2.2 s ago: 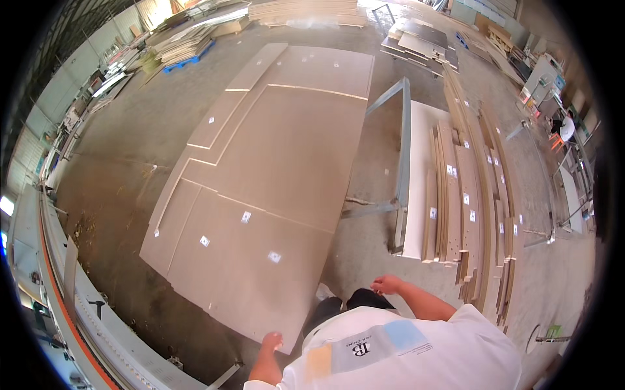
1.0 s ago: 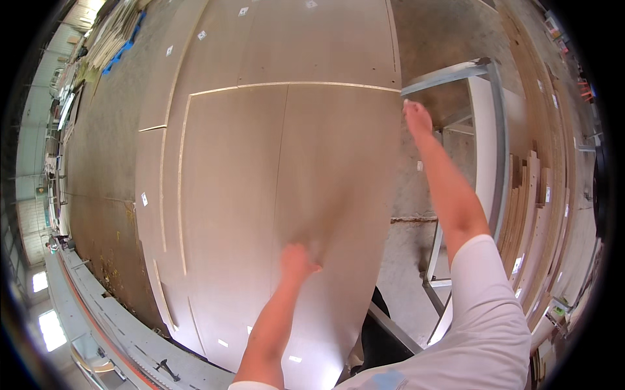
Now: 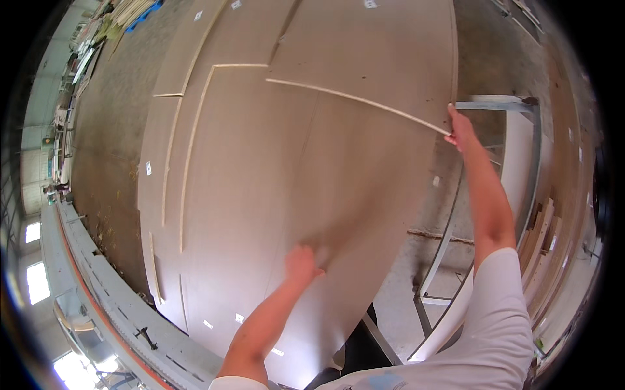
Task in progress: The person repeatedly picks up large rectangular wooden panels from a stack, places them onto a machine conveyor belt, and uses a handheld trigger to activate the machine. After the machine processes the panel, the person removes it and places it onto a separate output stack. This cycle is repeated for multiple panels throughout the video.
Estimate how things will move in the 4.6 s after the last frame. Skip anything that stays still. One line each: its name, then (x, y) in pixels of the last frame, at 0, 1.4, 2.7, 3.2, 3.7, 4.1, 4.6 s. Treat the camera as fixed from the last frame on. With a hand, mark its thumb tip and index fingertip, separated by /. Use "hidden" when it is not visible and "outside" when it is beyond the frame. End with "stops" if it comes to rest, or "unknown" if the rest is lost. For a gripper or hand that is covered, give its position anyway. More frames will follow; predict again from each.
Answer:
wide brown wooden panel with drilled holes: (366, 49) (288, 366) outside outside outside outside outside
left hand: (322, 275)/(306, 256) (283, 346)/(283, 339) outside outside outside outside outside
right hand: (449, 104)/(445, 114) (334, 361)/(340, 364) (342, 329)/(363, 314) (308, 378)/(318, 364) outside outside outside

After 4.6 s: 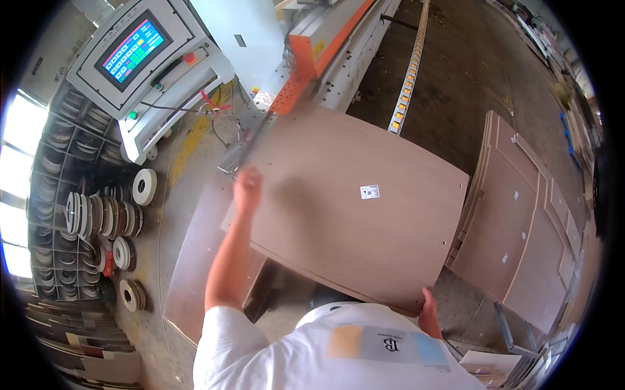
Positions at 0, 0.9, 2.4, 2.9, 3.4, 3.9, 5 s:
wide brown wooden panel with drilled holes: (352, 205) (347, 205) (390, 248) (378, 248) (364, 245) (366, 249) (357, 224)
metal air blow gun with hose: (213, 112) (170, 155) (315, 338) (282, 344) (258, 328) (266, 275) (283, 265)
left hand: (263, 175)/(257, 167) (178, 156)/(172, 149) (300, 342)/(298, 330) (274, 349)/(267, 341) (261, 332)/(256, 328) (273, 274)/(271, 278) (297, 264)/(291, 254)
right hand: (427, 291)/(420, 288) (427, 295)/(422, 298) (432, 287)/(419, 288) (427, 286)/(417, 287) (428, 284)/(418, 286) (436, 288)/(426, 289) (402, 286)/(405, 287)

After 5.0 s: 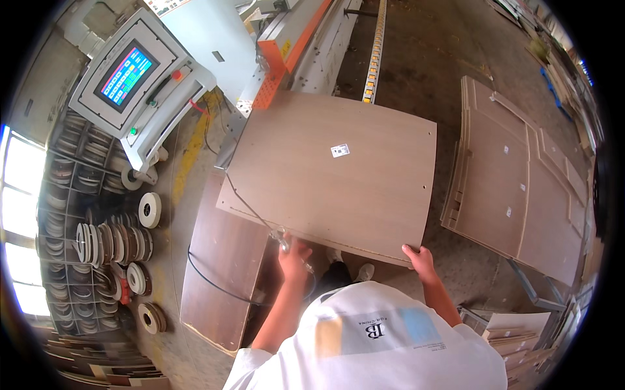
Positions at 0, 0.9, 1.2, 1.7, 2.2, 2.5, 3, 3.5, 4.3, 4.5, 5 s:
wide brown wooden panel with drilled holes: (334, 175) (344, 123) (382, 6) stops
metal air blow gun with hose: (282, 241) (303, 206) (298, 252) (373, 257) (422, 264) (422, 259) (363, 241) (228, 186) (199, 121) (196, 125) hidden
left hand: (297, 240)/(290, 233) (308, 212)/(302, 218) (302, 262)/(292, 268) (373, 267)/(359, 258) (420, 275)/(407, 264) (421, 271)/(407, 261) (360, 251)/(348, 242) (227, 189)/(226, 182) (208, 124)/(205, 116) (213, 127)/(208, 129) (406, 152)/(405, 147)
right hand: (404, 247)/(409, 250) (429, 191)/(426, 194) (442, 221)/(436, 222) (447, 288)/(440, 287) (399, 318)/(397, 318) (422, 311)/(417, 311) (445, 275)/(437, 276) (418, 206)/(413, 212) (426, 259)/(422, 264) (424, 265)/(419, 269) (444, 251)/(439, 255)

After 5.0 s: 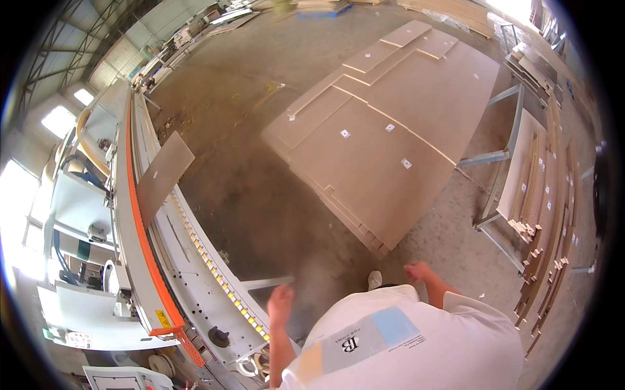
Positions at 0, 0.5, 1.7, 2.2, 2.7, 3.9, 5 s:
narrow brown wooden panel: (370, 57) (370, 57) (370, 57) (369, 60) (358, 84) (290, 159) (268, 333)
left hand: (287, 294)/(283, 289) (301, 266)/(300, 264) (365, 77)/(364, 72) (359, 79)/(360, 74) (333, 101)/(328, 100) (259, 184)/(261, 181) (261, 381)/(262, 374)
right hand: (405, 268)/(407, 272) (400, 232)/(399, 238) (356, 140)/(373, 145) (356, 137)/(373, 143) (357, 138)/(373, 145) (359, 131)/(360, 141) (297, 278)/(305, 282)

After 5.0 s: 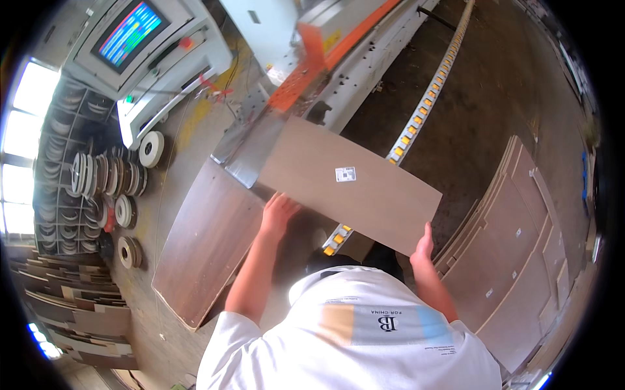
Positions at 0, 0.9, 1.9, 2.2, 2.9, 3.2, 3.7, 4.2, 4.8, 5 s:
narrow brown wooden panel: (347, 183) (329, 178) (324, 179) (321, 179) (325, 189) (322, 190) (319, 194) (316, 196) (298, 174) (309, 164)
metal air blow gun with hose: (214, 94) (203, 99) (194, 198) (229, 194) (237, 259) (242, 269) (233, 232) (264, 268) (253, 239) (255, 244)
left hand: (283, 195)/(292, 190) (213, 101)/(209, 99) (200, 203)/(194, 200) (238, 199)/(232, 195) (234, 263)/(229, 255) (239, 276)/(233, 266) (240, 233)/(239, 240) (260, 273)/(259, 259) (257, 249)/(248, 244) (260, 254)/(250, 248)
right hand: (432, 222)/(419, 223) (396, 258)/(398, 257) (386, 236)/(391, 233) (394, 232)/(390, 232) (391, 231)/(388, 234) (392, 231)/(389, 234) (396, 229)/(390, 231) (394, 233)/(385, 234) (380, 215)/(374, 215) (383, 210)/(376, 210)

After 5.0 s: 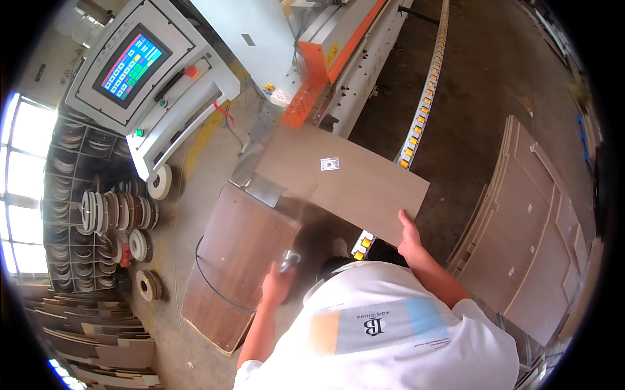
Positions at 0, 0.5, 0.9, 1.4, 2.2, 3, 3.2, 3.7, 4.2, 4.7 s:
narrow brown wooden panel: (340, 177) (398, 115) (512, 94) stops
metal air blow gun with hose: (289, 261) (323, 271) (330, 262) (374, 235) (415, 271) (366, 274) (335, 232) (209, 134) (223, 123) hidden
left hand: (294, 271)/(283, 267) (326, 281)/(313, 277) (328, 272)/(321, 263) (372, 245)/(374, 232) (406, 278)/(409, 264) (359, 279)/(361, 268) (327, 240)/(328, 232) (214, 134)/(212, 133) (239, 126)/(234, 129) (431, 245)/(428, 245)
right hand: (403, 210)/(395, 210) (418, 164)/(411, 168) (442, 156)/(437, 155) (439, 307)/(434, 306) (418, 315)/(413, 316) (469, 276)/(462, 275) (462, 266)/(454, 267) (423, 287)/(420, 290) (413, 309)/(408, 310) (441, 293)/(435, 294)

